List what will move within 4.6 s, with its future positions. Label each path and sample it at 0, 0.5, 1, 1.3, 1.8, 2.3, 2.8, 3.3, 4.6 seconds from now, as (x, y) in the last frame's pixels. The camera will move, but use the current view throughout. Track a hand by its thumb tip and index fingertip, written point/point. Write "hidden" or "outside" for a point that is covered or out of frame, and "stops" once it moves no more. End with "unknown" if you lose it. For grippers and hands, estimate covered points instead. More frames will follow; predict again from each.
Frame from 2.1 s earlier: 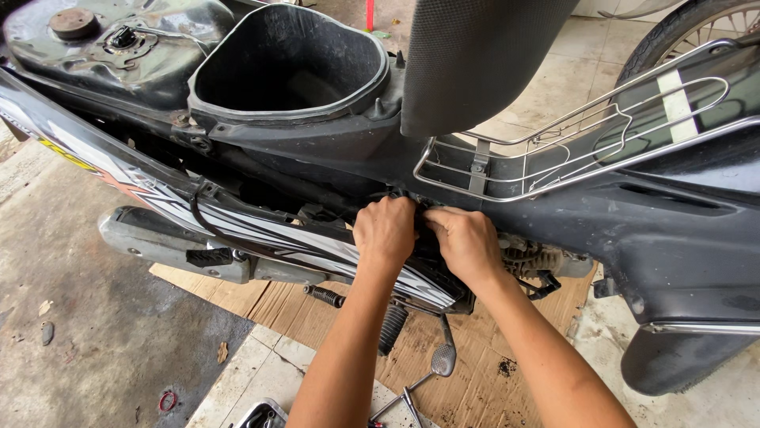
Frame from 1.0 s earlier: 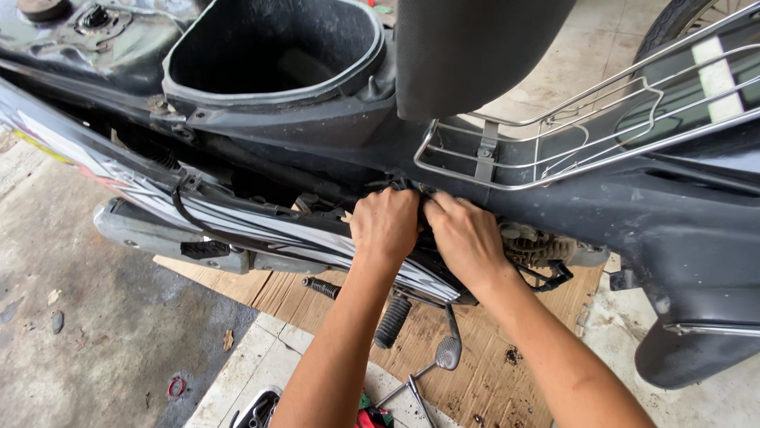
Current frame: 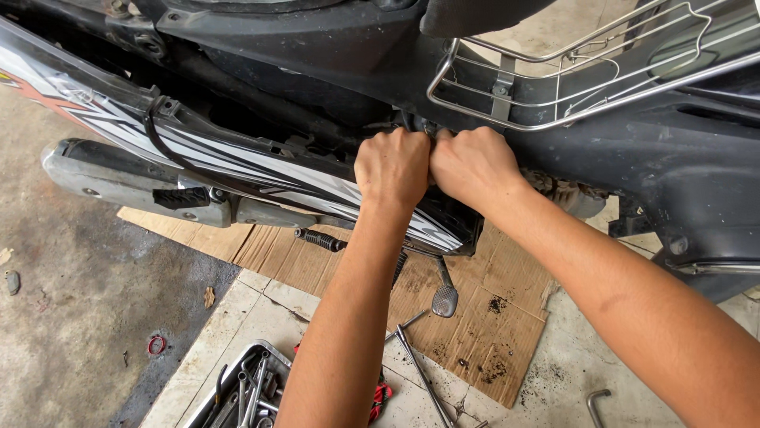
metal T-handle socket wrench: (406, 326) (406, 326) (406, 326) (406, 326) (406, 326) (413, 365) (443, 380) (545, 345) (554, 124)
metal T-handle socket wrench: (426, 380) (426, 380) (426, 380) (426, 380) (425, 365) outside outside hidden hidden
left hand: (412, 166)/(411, 168) (405, 155)/(412, 163) (397, 159)/(407, 165) (407, 152)/(412, 162) (430, 185)/(410, 168) (424, 191)/(408, 171) (428, 188)/(408, 170) (430, 188)/(413, 172) (416, 182)/(417, 161)
right hand: (446, 160)/(450, 157) (448, 165)/(452, 173) (443, 163)/(442, 176) (446, 164)/(442, 169) (421, 384)/(433, 371) (434, 397)/(425, 383) (445, 391)/(447, 397) (537, 347)/(533, 336) (533, 135)/(548, 123)

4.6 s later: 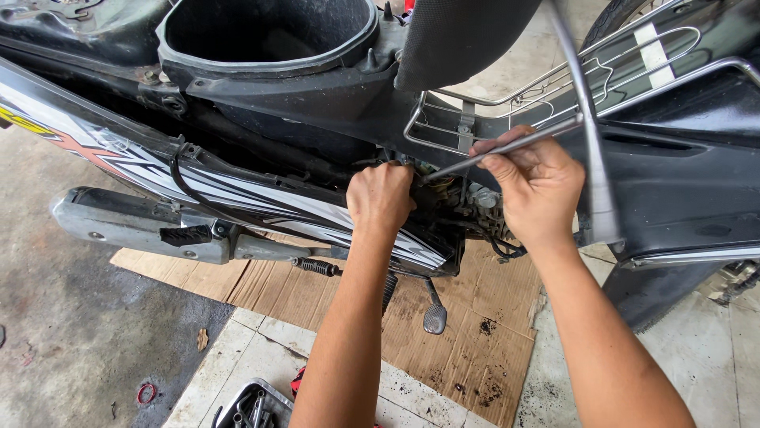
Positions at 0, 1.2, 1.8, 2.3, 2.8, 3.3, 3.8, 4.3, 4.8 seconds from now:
right hand: (487, 159)/(497, 150) (495, 157)/(515, 139) (494, 162)/(498, 149) (494, 158)/(503, 151) (487, 162)/(497, 154) (483, 159)/(499, 151) (486, 157)/(503, 149) (472, 155)/(488, 152) (475, 156)/(507, 159)

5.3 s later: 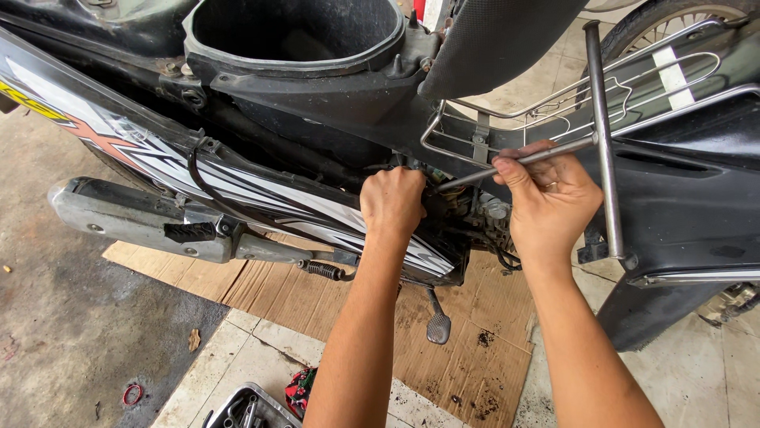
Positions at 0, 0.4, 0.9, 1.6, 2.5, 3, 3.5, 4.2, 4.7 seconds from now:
black and white motorbike side panel: (199, 171) (199, 171) (199, 171) (199, 171) (199, 171) (199, 171) (214, 179) (237, 151) (234, 146)
metal T-handle socket wrench: (518, 163) (517, 161) (521, 171) (521, 161) (504, 168) outside outside hidden hidden
left hand: (413, 221)/(404, 197) (419, 219)/(414, 201) (410, 213)/(412, 201) (435, 225)/(425, 179) (434, 222)/(418, 191) (392, 219)/(380, 215) (290, 231)/(272, 219) (283, 199)/(252, 197) (278, 196)/(244, 199)
right hand: (500, 164)/(519, 158) (574, 152)/(597, 84) (560, 183)/(589, 147) (548, 151)/(560, 139) (558, 150)/(563, 138) (504, 399)/(500, 383) (479, 348)/(482, 331) (482, 237)/(481, 237) (480, 226)/(478, 231)

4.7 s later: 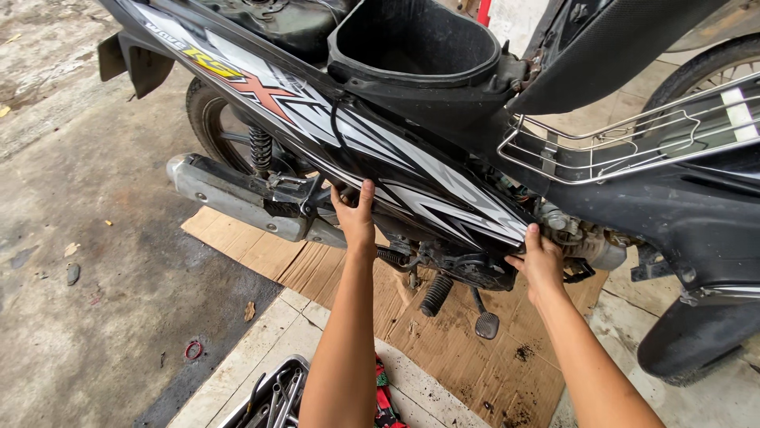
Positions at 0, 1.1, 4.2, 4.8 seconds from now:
left hand: (370, 179)/(334, 181) (382, 166)/(347, 179) (405, 175)/(329, 179) (395, 175)/(328, 177)
right hand: (539, 228)/(533, 236) (551, 215)/(540, 226) (410, 114)/(419, 118) (441, 125)/(422, 124)

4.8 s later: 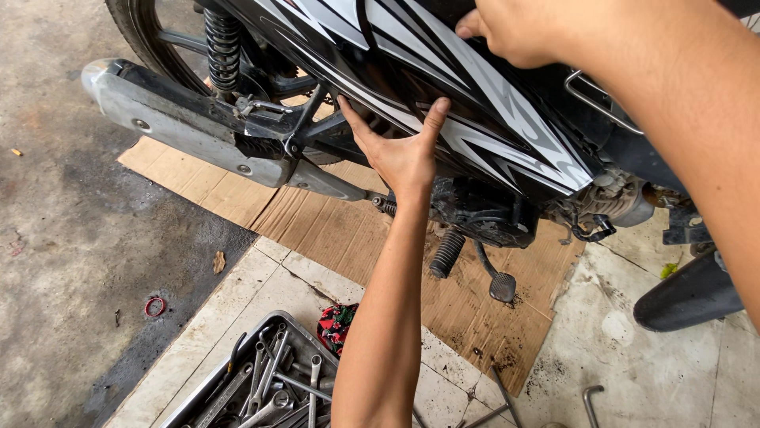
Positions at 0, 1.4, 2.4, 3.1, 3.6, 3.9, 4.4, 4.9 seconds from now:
black and white motorbike side panel: (366, 36) (367, 35) (354, 48) (342, 62) (321, 37) (326, 37) (335, 30) (326, 33)
left hand: (441, 107)/(335, 103) (430, 110)/(336, 96) (432, 101)/outside (467, 102)/outside (431, 38)/outside (446, 26)/outside (454, 39)/outside (463, 25)/outside
right hand: (490, 36)/(459, 34) (456, 51)/(465, 5) (564, 201)/(556, 200) (562, 196)/(553, 195) (556, 203)/(549, 204) (561, 200)/(552, 199) (557, 186)/(558, 191) (557, 187)/(559, 193)

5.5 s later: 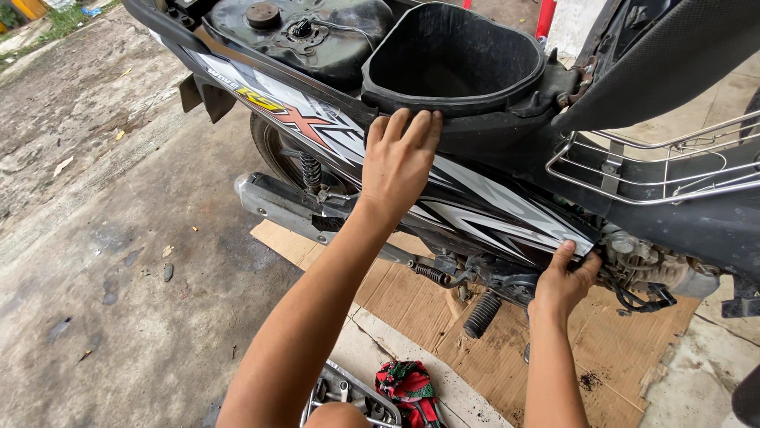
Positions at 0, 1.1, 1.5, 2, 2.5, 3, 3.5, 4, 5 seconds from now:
black and white motorbike side panel: (362, 155) (364, 149) (367, 150) (356, 153) (363, 146) (364, 142) (368, 146) (375, 143) (386, 143)
left hand: (434, 139)/(436, 120) (427, 131)/(432, 147) (430, 134)/(435, 141) (424, 184)/(429, 143) (499, 237)/(527, 174) (498, 212)/(541, 184) (497, 207)/(538, 182) (422, 190)/(465, 161) (419, 188)/(345, 154)
right hand: (569, 245)/(581, 253) (567, 239)/(581, 249) (542, 249)/(590, 257) (548, 243)/(592, 255) (556, 235)/(597, 250) (558, 243)/(598, 252) (555, 259)/(603, 275) (486, 194)/(494, 181) (488, 156)/(490, 110)

